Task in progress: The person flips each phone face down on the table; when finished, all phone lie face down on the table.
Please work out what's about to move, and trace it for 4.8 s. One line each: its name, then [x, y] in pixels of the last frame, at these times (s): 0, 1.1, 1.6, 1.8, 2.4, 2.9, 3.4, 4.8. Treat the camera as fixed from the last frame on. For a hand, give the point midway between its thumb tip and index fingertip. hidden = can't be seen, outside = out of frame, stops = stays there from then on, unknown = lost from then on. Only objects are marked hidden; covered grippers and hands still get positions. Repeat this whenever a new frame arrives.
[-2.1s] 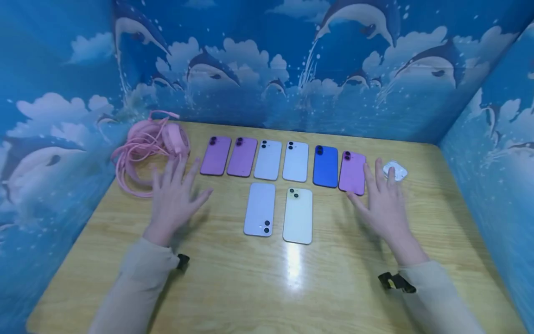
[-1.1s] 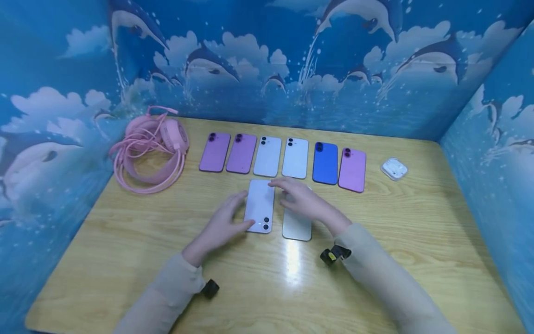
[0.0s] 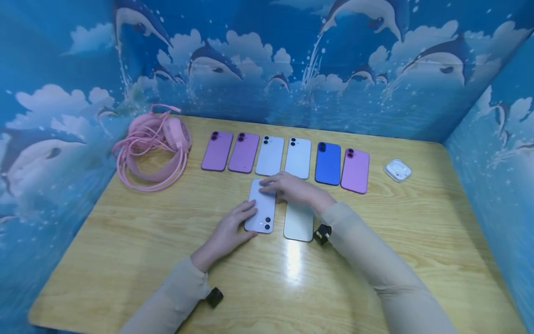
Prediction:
pale lavender smartphone: [261, 206] [261, 206] [262, 207] [260, 207] [263, 203] [265, 196] [266, 199] [256, 205]
left hand: [256, 222] [257, 226] [254, 223] [253, 217] [253, 206] [250, 202] [245, 194] [246, 210]
right hand: [266, 196] [260, 193] [260, 194] [261, 192] [264, 181] [275, 181] [273, 206] [264, 216]

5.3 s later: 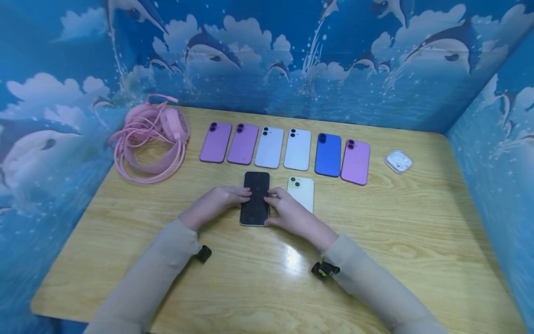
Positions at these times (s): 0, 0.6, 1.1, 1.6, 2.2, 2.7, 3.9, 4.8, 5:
left hand: [244, 203] [255, 202] [285, 206] [298, 218] [297, 217] [298, 219] [310, 220] [308, 224] [305, 223]
right hand: [263, 210] [272, 203] [302, 186] [308, 186] [308, 187] [309, 187] [306, 174] stops

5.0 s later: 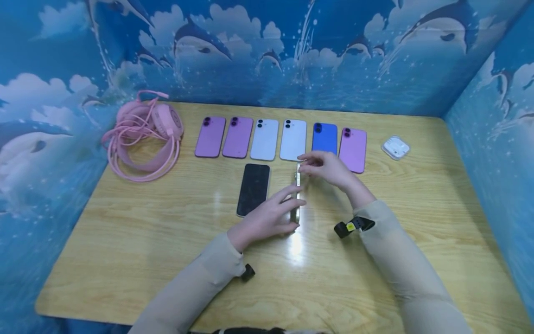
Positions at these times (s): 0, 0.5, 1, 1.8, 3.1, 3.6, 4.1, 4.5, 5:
pale green smartphone: [298, 194] [296, 195] [296, 193] [295, 194] [272, 205] stops
left hand: [301, 215] [292, 207] [290, 208] [289, 208] [278, 163] [206, 141] [202, 148] stops
right hand: [297, 165] [296, 172] [298, 169] [295, 168] [305, 149] [249, 129] [220, 125] [218, 122] [216, 122]

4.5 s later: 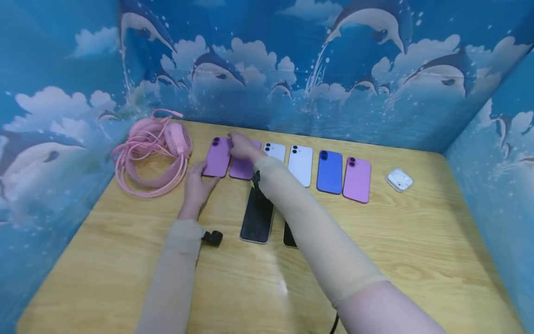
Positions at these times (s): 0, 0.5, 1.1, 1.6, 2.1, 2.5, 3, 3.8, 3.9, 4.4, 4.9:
pink-purple smartphone: [218, 157] [217, 157] [218, 155] [217, 151] [215, 149] [210, 147] [211, 147] [214, 148] [214, 148] [215, 153] [214, 154]
left hand: [212, 170] [212, 169] [211, 169] [214, 168] [216, 166] [200, 160] [197, 159] [206, 162] stops
right hand: [228, 141] [226, 141] [224, 134] [222, 128] [217, 124] [212, 124] [220, 131] [228, 136] [226, 140] [225, 147] [225, 148]

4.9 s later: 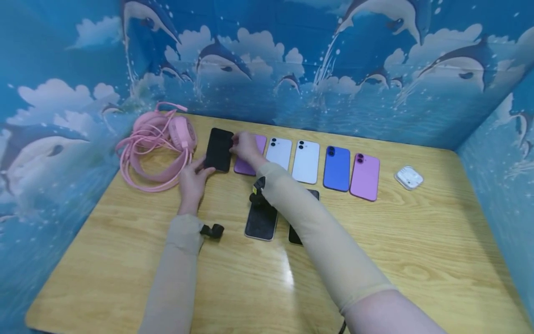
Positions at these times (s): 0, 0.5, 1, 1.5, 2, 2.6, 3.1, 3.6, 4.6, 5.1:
pink-purple smartphone: [245, 163] [245, 163] [245, 163] [245, 163] [245, 163] [245, 163] [248, 155] [250, 154] [249, 147] [244, 147]
left hand: [209, 161] [208, 160] [208, 160] [209, 157] [232, 164] [240, 166] [241, 167] [241, 168] [243, 165] [244, 161]
right hand: [230, 143] [230, 146] [230, 148] [231, 145] [250, 140] [259, 140] [258, 141] [257, 140] [254, 124] [246, 120]

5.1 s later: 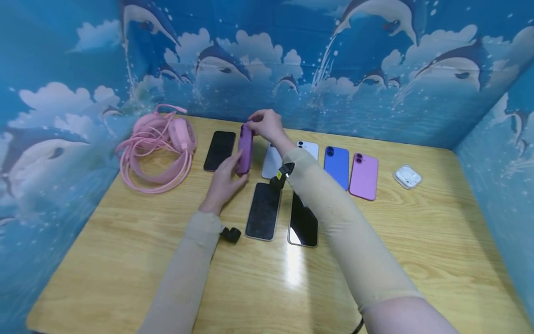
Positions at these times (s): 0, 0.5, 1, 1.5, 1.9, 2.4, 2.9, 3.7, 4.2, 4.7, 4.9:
left hand: [243, 162] [243, 162] [232, 154] [235, 154] [238, 158] [239, 162] [241, 167] [240, 166] [244, 164] [266, 167] [268, 170]
right hand: [245, 121] [236, 122] [236, 118] [248, 123] [252, 124] [253, 127] [256, 134] [259, 135] [266, 131] [282, 140] [283, 142]

